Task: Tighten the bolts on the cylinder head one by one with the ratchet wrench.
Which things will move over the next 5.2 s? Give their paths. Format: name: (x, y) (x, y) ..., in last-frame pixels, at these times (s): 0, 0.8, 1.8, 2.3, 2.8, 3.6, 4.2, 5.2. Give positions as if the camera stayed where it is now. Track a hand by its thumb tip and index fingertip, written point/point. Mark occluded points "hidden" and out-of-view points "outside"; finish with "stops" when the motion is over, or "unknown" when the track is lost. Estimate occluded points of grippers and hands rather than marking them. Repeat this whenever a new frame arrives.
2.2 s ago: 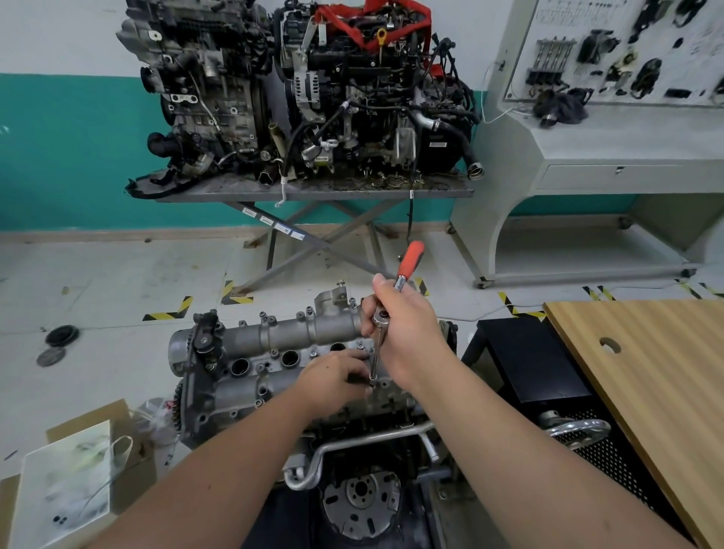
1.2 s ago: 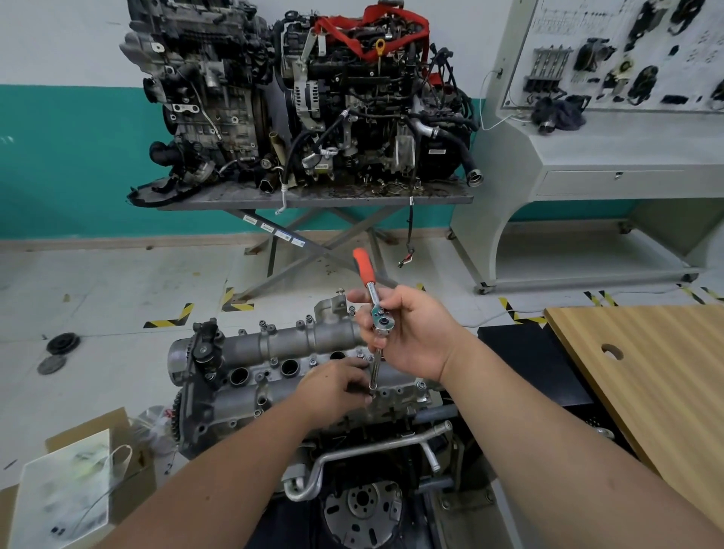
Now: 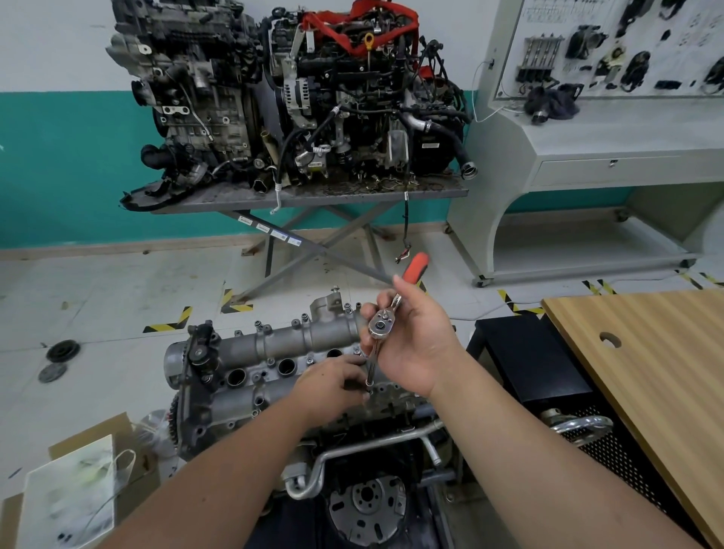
ratchet wrench with red handle and extension: (397, 299) (397, 340) (351, 287) (396, 290) (398, 271) (351, 345) (348, 285) (335, 345)
left hand: (369, 396)/(365, 392) (369, 396)/(368, 389) (368, 395)/(368, 387) (335, 287)/(347, 291) (426, 313)/(397, 247) (375, 302)/(377, 295) (361, 302)/(367, 313) (353, 291)/(377, 292)
right hand: (381, 282)/(382, 305) (374, 328)/(365, 305) (334, 304)/(334, 314) (375, 275)/(361, 296) (379, 357)/(363, 349) (372, 378)/(372, 393) (359, 381)/(376, 384) (364, 369)/(361, 367)

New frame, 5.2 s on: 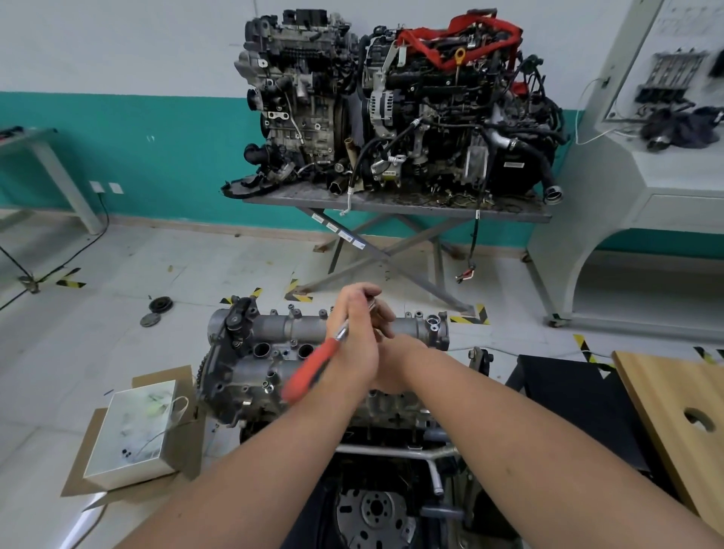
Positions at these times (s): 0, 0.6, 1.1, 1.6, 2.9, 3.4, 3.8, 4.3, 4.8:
ratchet wrench with red handle and extension: (339, 336) (365, 285) (406, 337) (320, 321) (383, 297) (393, 336) (323, 303) (348, 282) (417, 325)
left hand: (354, 285)/(383, 292) (371, 301)/(375, 319) (427, 321)/(380, 323) (345, 284)/(385, 296) (373, 304)/(397, 305) (420, 317)/(388, 318) (342, 281)/(373, 292) (369, 284)/(373, 300) (422, 314)/(394, 318)
right hand: (369, 369)/(370, 367) (360, 375)/(376, 376) (360, 374)/(359, 356) (366, 380)/(375, 372) (358, 375)/(372, 372) unknown

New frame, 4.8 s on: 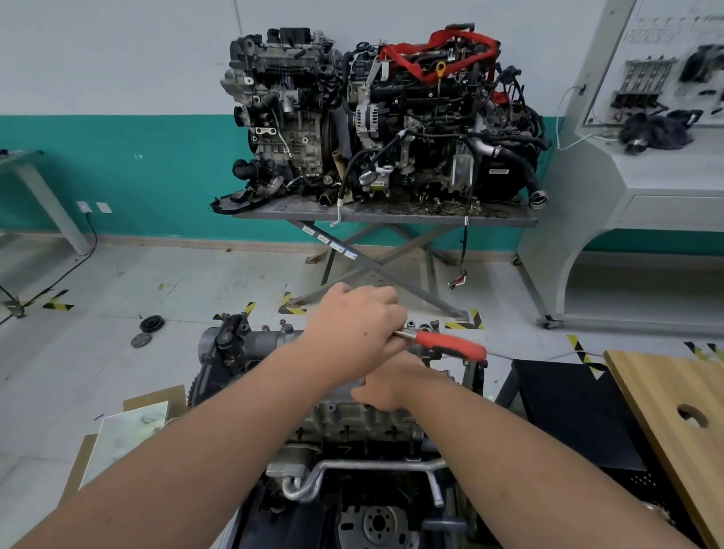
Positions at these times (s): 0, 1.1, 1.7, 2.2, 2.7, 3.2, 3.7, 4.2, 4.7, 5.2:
ratchet wrench with red handle and extension: (408, 336) (340, 301) (374, 297) (411, 323) (360, 353) (349, 297) (357, 295) (369, 295) (371, 304) (364, 300)
left hand: (412, 326)/(384, 331) (351, 300)/(376, 312) (376, 308)/(380, 323) (405, 320)/(381, 324) (364, 289)/(386, 300) (355, 297)/(379, 310) (369, 304)/(384, 306) (373, 300)/(392, 314) (371, 308)/(393, 314) (361, 309)/(379, 311)

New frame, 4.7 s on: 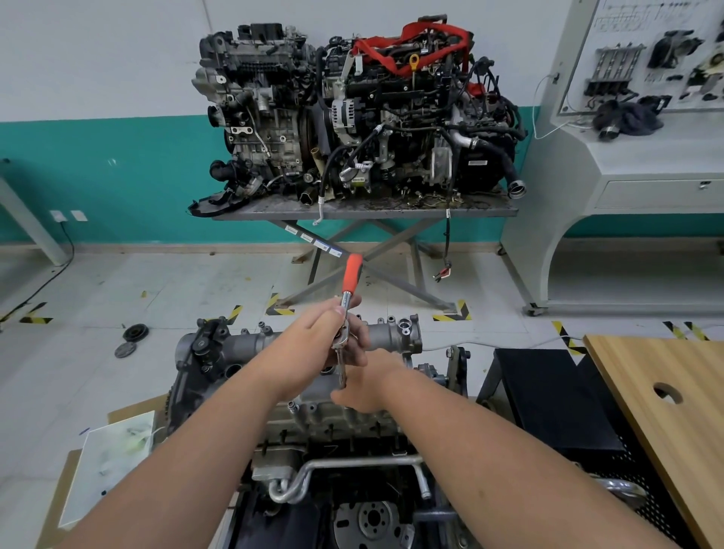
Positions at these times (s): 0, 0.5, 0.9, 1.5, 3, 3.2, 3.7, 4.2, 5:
ratchet wrench with red handle and extension: (345, 301) (338, 298) (362, 304) (293, 344) (339, 308) (338, 308) (378, 351) (293, 315) (357, 302)
left hand: (342, 306)/(366, 311) (334, 308)/(353, 308) (361, 299)/(340, 320) (310, 305)/(349, 306) (326, 313)/(352, 309) (327, 321)/(352, 307) (376, 338)/(346, 344) (318, 298)/(332, 308) (354, 302)/(331, 315)
right hand: (335, 386)/(352, 389) (337, 385)/(349, 385) (333, 385)/(348, 381) (337, 384)/(348, 388) (332, 388)/(350, 388) (333, 388)/(350, 392) (336, 380)/(340, 371) (335, 384)/(350, 386) (331, 390)/(352, 390)

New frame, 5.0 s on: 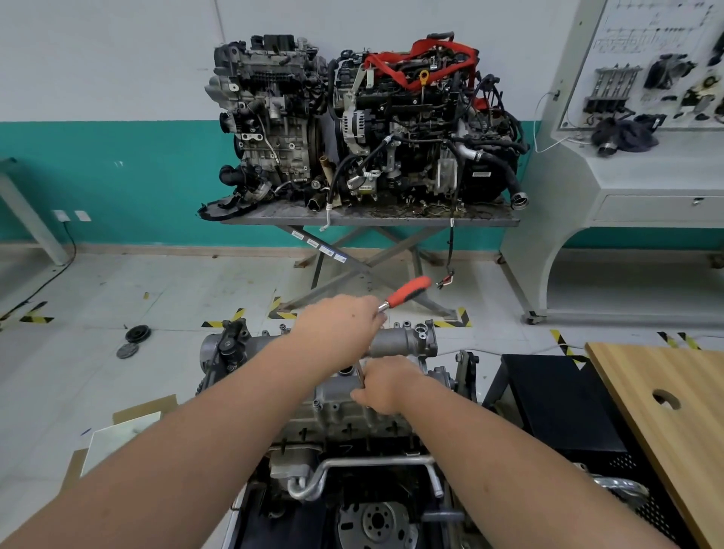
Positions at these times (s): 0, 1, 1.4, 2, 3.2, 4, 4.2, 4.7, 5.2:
ratchet wrench with red handle and extension: (382, 307) (315, 321) (337, 317) (396, 345) (363, 303) (377, 357) (346, 351) (331, 309) (403, 315)
left hand: (383, 306)/(362, 318) (335, 306)/(353, 312) (353, 322)/(367, 321) (392, 334)/(371, 335) (360, 306)/(380, 311) (393, 335)/(364, 345) (364, 310)/(379, 309) (351, 305)/(368, 320) (392, 308)/(382, 333)
right hand: (355, 390)/(374, 390) (355, 387)/(370, 390) (354, 393)/(374, 396) (355, 385)/(363, 381) (355, 389)/(370, 390) (356, 377)/(358, 369) (362, 386)/(367, 401) (354, 390)/(373, 388) (352, 393)/(369, 386)

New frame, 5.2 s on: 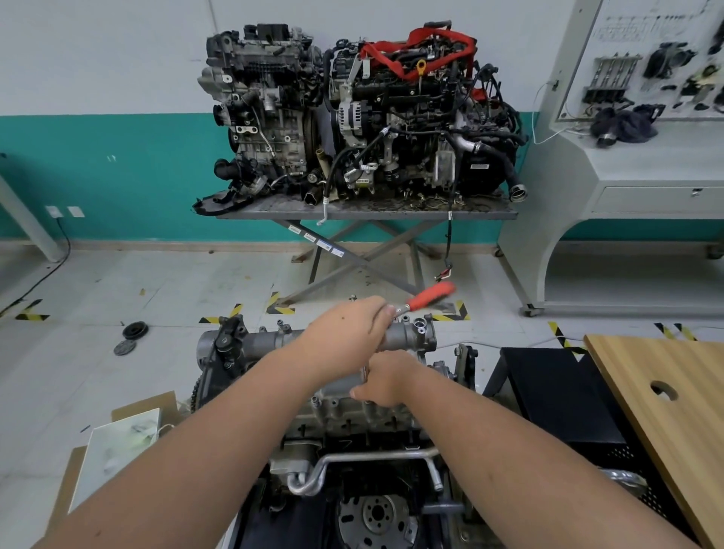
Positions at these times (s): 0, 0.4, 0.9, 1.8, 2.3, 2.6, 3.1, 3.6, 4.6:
ratchet wrench with red handle and extension: (402, 310) (360, 348) (325, 307) (396, 315) (314, 332) (330, 302) (373, 298) (346, 350) (370, 296)
left hand: (391, 303)/(381, 328) (381, 318)/(376, 329) (344, 299)/(364, 314) (385, 317)/(368, 328) (336, 299)/(370, 305) (346, 294)/(365, 306) (371, 304)/(371, 323) (364, 300)/(373, 302) (371, 305)/(376, 321)
right hand: (351, 389)/(368, 382) (359, 381)/(366, 396) (353, 385)/(371, 389) (353, 389)/(368, 386) (364, 384)/(373, 391) (354, 385)/(371, 387) (352, 389)/(365, 379) (364, 382)/(367, 400) (353, 388)/(361, 371)

